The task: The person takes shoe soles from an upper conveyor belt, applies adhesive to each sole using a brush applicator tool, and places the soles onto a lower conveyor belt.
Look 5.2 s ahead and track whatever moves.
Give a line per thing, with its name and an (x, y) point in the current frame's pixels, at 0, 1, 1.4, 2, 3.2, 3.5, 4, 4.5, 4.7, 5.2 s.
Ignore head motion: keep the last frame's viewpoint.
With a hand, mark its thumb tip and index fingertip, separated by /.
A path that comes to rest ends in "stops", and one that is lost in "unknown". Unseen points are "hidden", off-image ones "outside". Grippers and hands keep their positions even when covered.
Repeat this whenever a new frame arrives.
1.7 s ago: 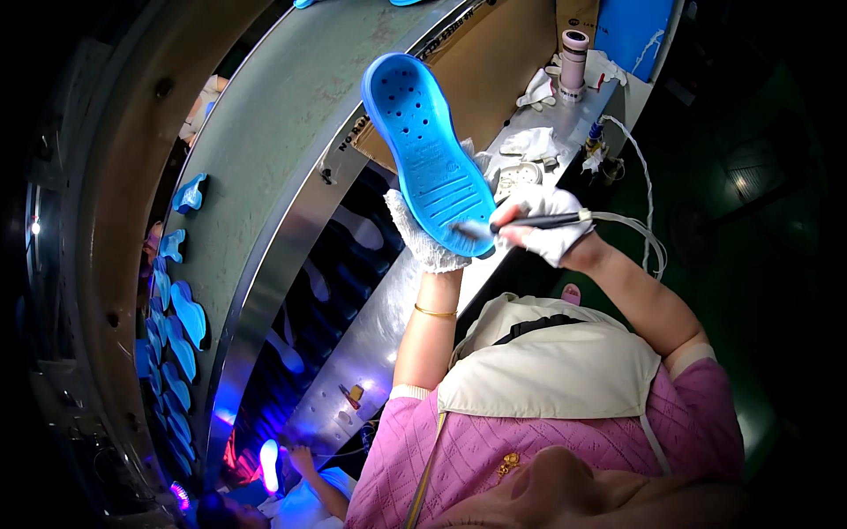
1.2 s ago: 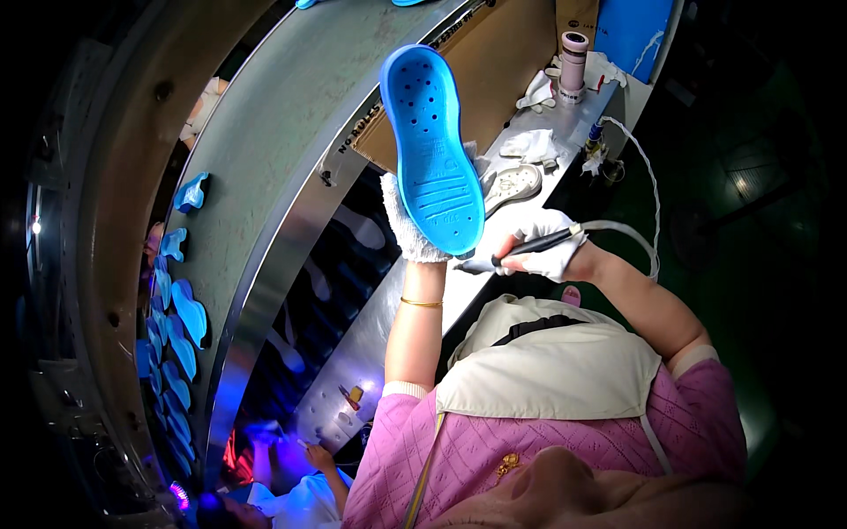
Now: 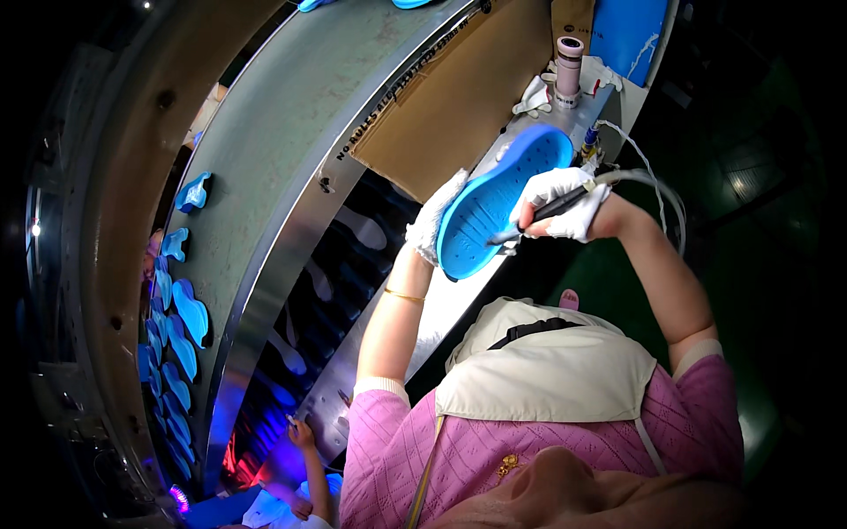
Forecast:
black-handled adhesive brush with hose: (544, 213) (544, 133) (534, 192) (543, 181) (552, 84) (545, 105) (527, 141) (517, 159) (516, 158) (538, 157)
blue shoe sole: (498, 198) (484, 193) (473, 195) (471, 186) (475, 169) (346, 40) (384, 4) stops
blue shoe sole: (191, 312) (191, 312) (191, 312) (191, 312) (191, 312) (191, 312) (191, 298) (192, 284) (249, 281) (471, 226)
left hand: (459, 173)/(490, 186) (435, 191)/(502, 182) (428, 195)/(481, 186) (423, 197)/(480, 187) (434, 192)/(482, 176) (327, 68)/(362, 46) (243, 202)/(227, 200) (228, 222)/(237, 234) (182, 252)/(211, 264) (401, 178)/(465, 162)
right hand: (534, 235)/(531, 226) (528, 138)/(529, 133) (518, 204)/(521, 195) (537, 186)/(534, 183) (571, 92)/(563, 73) (557, 109)/(558, 94) (519, 145)/(518, 138) (496, 176)/(496, 163) (496, 170)/(498, 159) (511, 167)/(515, 163)

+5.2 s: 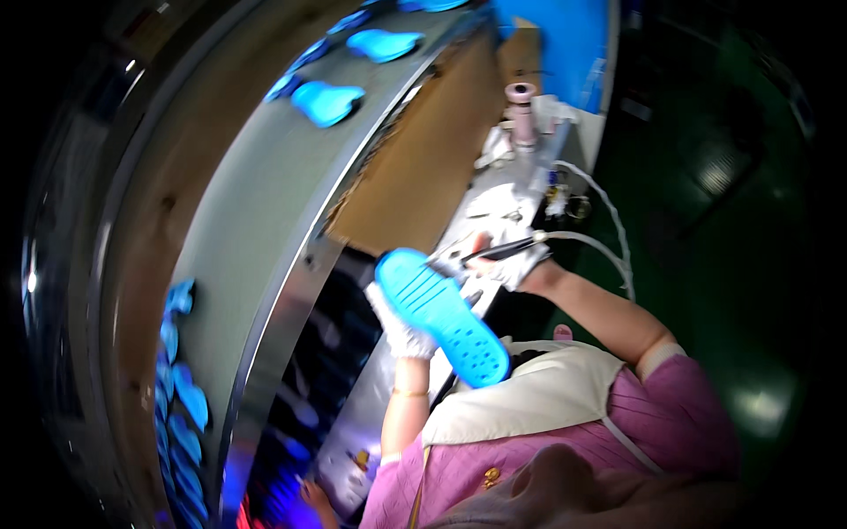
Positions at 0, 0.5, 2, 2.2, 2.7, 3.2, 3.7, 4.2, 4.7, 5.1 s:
black-handled adhesive brush with hose: (495, 250) (451, 262) (455, 327) (460, 306) (438, 307) (476, 306) (459, 300) (476, 295) (476, 267) (474, 284)
blue shoe sole: (442, 316) (457, 292) (361, 293) (346, 293) (366, 279) (366, 271) (412, 269) (404, 280) (423, 305) (451, 302)
left hand: (367, 287)/(426, 260) (386, 280)/(421, 248) (325, 332)/(359, 261) (318, 342)/(356, 259) (338, 324)/(389, 248) (331, 320)/(387, 246) (392, 238)/(414, 239) (383, 251)/(409, 254) (386, 300)/(416, 276) (400, 299)/(438, 276)
right hand: (469, 266)/(473, 260) (438, 274)/(439, 264) (444, 336)/(440, 329) (450, 318)/(449, 312) (429, 315)/(429, 309) (471, 329)/(466, 320) (454, 318)/(455, 314) (471, 311)/(471, 311) (463, 276)/(465, 266) (455, 295)/(456, 282)

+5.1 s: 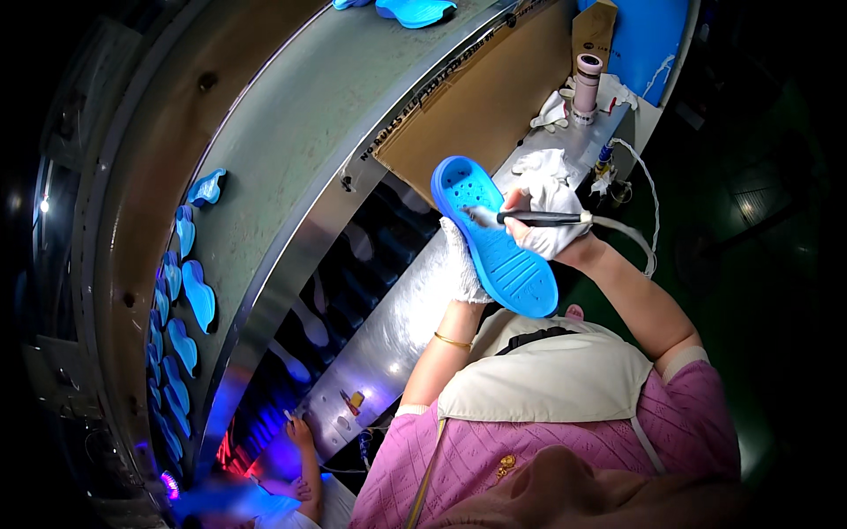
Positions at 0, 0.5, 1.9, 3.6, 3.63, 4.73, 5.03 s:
black-handled adhesive brush with hose: (527, 217) (514, 268) (523, 270) (548, 244) (554, 240) (558, 183) (558, 194)
blue shoe sole: (494, 238) (461, 223) (439, 183) (512, 244) (510, 244) (505, 218) (505, 222)
left hand: (442, 222)/(486, 207) (410, 218)/(454, 189) (398, 216)/(444, 170) (491, 200)/(509, 213) (489, 201)/(509, 214) (451, 220)/(508, 204) (451, 227)/(502, 214)
right hand: (505, 224)/(509, 211) (501, 271)/(499, 263) (508, 279)/(506, 270) (538, 268)/(528, 265) (543, 265)/(533, 262) (541, 176)/(541, 176) (534, 206)/(532, 201)

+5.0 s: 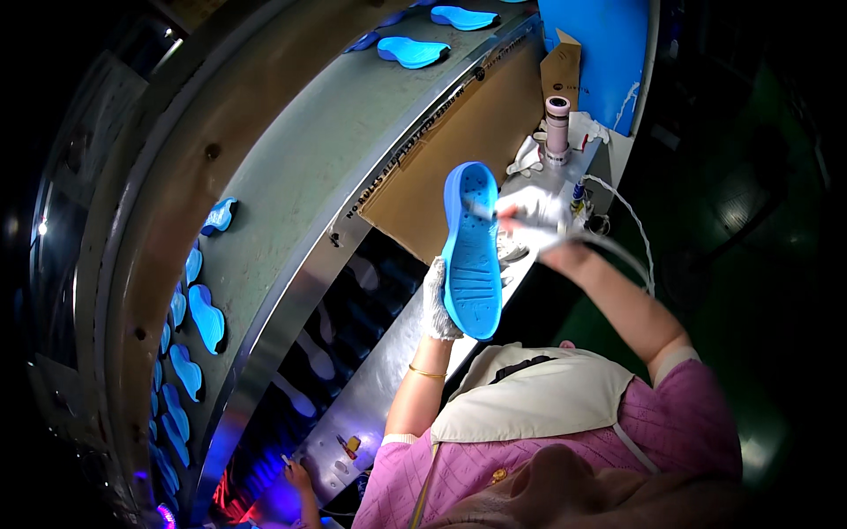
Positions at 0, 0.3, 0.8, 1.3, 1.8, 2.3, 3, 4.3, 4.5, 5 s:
black-handled adhesive brush with hose: (520, 224) (523, 195) (529, 214) (528, 234) (500, 252) (524, 245) (447, 269) (480, 293) (482, 320) (494, 291)
blue shoe sole: (472, 250) (460, 242) (348, 106) (361, 101) stops
blue shoe sole: (206, 317) (206, 317) (206, 317) (206, 317) (208, 329) (413, 339) (454, 298) (391, 281) (380, 278) (366, 268)
left hand: (428, 259)/(474, 247) (430, 258)/(467, 244) (372, 141)/(381, 125) (234, 314)/(212, 295) (168, 376)/(170, 353) (345, 302)/(403, 268) (391, 293)/(421, 260) (353, 304)/(406, 242) (344, 308)/(393, 242) (334, 313)/(398, 230)
right hand: (500, 236)/(497, 232) (509, 202)/(510, 194) (519, 224)/(519, 214) (514, 246)/(513, 236) (484, 268)/(482, 258) (500, 257)/(503, 249) (434, 271)/(434, 260) (468, 307)/(466, 298) (466, 328)/(466, 319) (482, 311)/(482, 300)

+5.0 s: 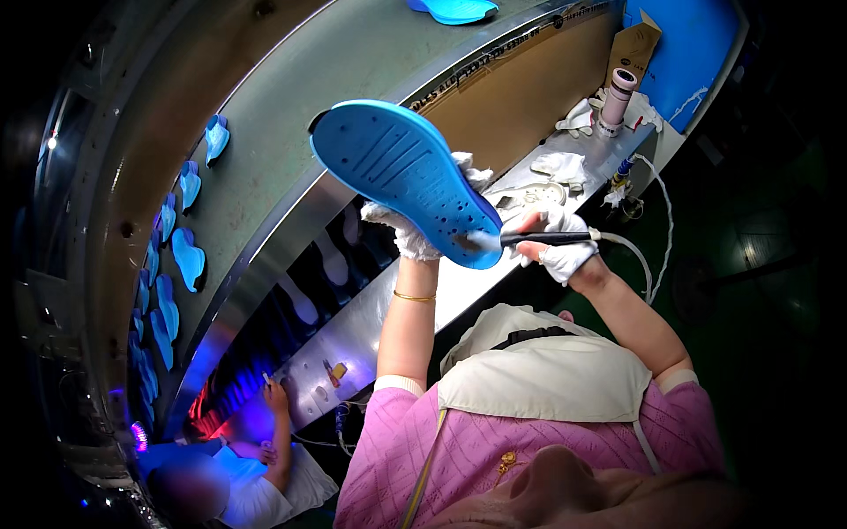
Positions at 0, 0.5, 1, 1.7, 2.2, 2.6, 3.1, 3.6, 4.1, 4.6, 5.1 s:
black-handled adhesive brush with hose: (532, 238) (530, 237) (543, 237) (560, 218) (551, 230) (526, 267) (543, 245) (554, 249) (537, 271) (546, 266) (536, 271)
blue shoe sole: (406, 180) (489, 176) (480, 194) (466, 226) (506, 237) (489, 220) (483, 220) (485, 182) (471, 174) (477, 174) (522, 200)
left hand: (360, 222)/(448, 149) (462, 149)/(497, 162) (474, 153)/(494, 172) (428, 198)/(473, 191) (457, 208)/(497, 194) (436, 197)/(485, 181) (419, 200)/(479, 174) (432, 206)/(482, 166) (414, 201)/(470, 159) (415, 182)/(484, 160) (464, 167)/(500, 179)
right hand: (515, 255)/(517, 244) (515, 258)/(514, 249) (529, 250)/(523, 249) (543, 224)/(549, 215) (530, 231)/(533, 224) (515, 270)/(511, 257) (526, 253)/(527, 246) (532, 258)/(537, 251) (521, 273)/(523, 268) (528, 276)/(531, 268) (524, 287)/(525, 281)

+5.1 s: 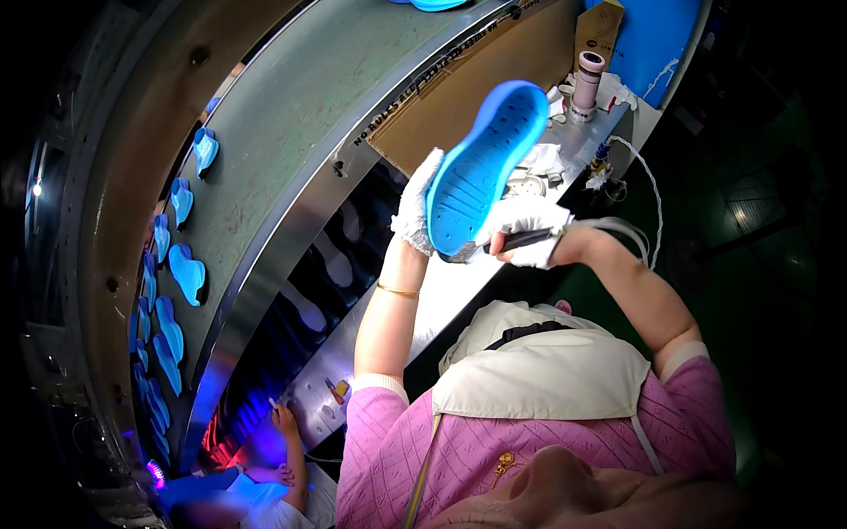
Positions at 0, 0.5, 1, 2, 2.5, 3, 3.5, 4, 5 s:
black-handled adhesive brush with hose: (513, 241) (534, 226) (526, 215) (555, 183) (528, 146) (568, 163) (559, 171) (536, 182) (482, 208)
blue shoe sole: (483, 167) (500, 211) (504, 197) (465, 185) (480, 162) (364, 35) (386, 10) stops
blue shoe sole: (187, 272) (187, 272) (187, 272) (187, 272) (187, 272) (187, 272) (187, 272) (212, 276) (483, 238)
left hand: (431, 153)/(469, 161) (470, 175)/(490, 186) (462, 174)/(509, 182) (427, 189)/(474, 184) (433, 180)/(473, 165) (373, 53)/(386, 38) (211, 279)/(190, 267) (139, 325)/(155, 303) (415, 208)/(462, 180)
right hand: (504, 259)/(503, 252) (523, 252)/(518, 244) (517, 229)/(518, 222) (536, 190)/(534, 181) (496, 152)/(499, 151) (556, 152)/(561, 150) (541, 168)/(541, 167) (523, 193)/(521, 180) (470, 203)/(473, 191)

